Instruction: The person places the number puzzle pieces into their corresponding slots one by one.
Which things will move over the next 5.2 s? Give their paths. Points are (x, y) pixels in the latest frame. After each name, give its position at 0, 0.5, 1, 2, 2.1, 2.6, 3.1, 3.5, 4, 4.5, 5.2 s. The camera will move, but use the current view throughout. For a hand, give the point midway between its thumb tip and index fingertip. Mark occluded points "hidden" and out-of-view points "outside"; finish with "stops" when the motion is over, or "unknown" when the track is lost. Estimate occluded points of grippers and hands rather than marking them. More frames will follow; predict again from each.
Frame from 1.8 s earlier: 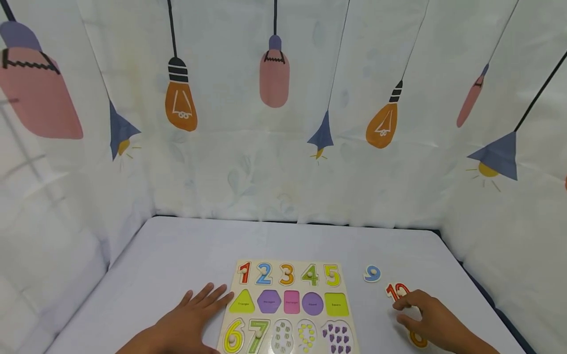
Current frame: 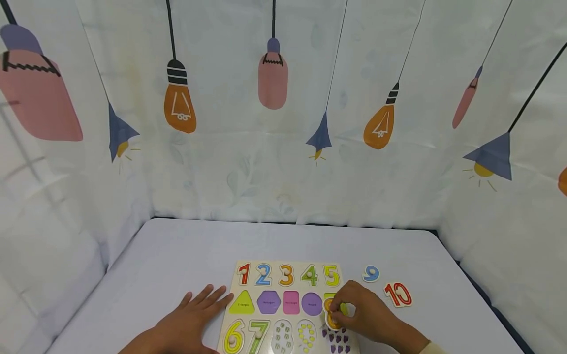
orange number 8 puzzle piece: (332, 314) (300, 326) (283, 335) stops
blue number 9 puzzle piece: (370, 273) (370, 273) (370, 273) (370, 273) (370, 273) (370, 273) (371, 274) (365, 275) (336, 302) (315, 328) (306, 337)
right hand: (324, 320) (290, 332) (274, 343) (304, 308) (319, 298) (356, 277) (362, 277) (356, 277) (326, 308) (303, 335) (292, 343)

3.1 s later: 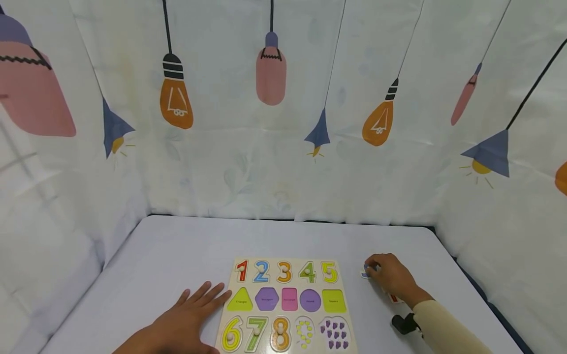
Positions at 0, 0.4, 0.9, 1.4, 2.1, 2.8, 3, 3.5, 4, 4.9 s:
blue number 9 puzzle piece: (369, 270) (363, 271) (335, 299) (313, 324) (304, 333) stops
red number 10 puzzle piece: (396, 289) (396, 289) (396, 289) (396, 289) (396, 289) (396, 289) (396, 289) (396, 290) (396, 290) (352, 310)
right hand: (360, 273) (354, 273) (324, 304) (302, 331) (290, 340) (328, 314) (352, 302) (384, 295) (386, 295) (341, 318)

